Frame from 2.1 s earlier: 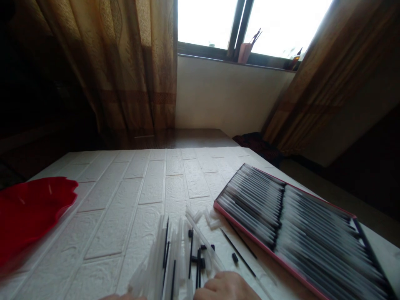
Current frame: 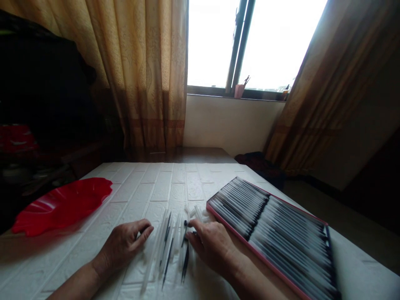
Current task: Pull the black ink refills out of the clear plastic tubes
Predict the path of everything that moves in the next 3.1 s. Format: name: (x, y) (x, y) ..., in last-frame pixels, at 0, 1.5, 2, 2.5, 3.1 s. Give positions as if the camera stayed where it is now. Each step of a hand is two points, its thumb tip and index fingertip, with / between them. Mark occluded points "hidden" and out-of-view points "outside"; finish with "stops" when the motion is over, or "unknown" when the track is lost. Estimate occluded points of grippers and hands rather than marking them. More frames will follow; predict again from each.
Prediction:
clear plastic tube with black refill: hidden hidden (164, 225) (172, 220) (173, 220)
left hand: (151, 228)/(148, 238) (160, 222)/(148, 237) unknown
right hand: (189, 234)/(188, 229) (233, 205)/(234, 203) (181, 222)/(178, 226) (186, 209)/(185, 222) (186, 214)/(183, 220)

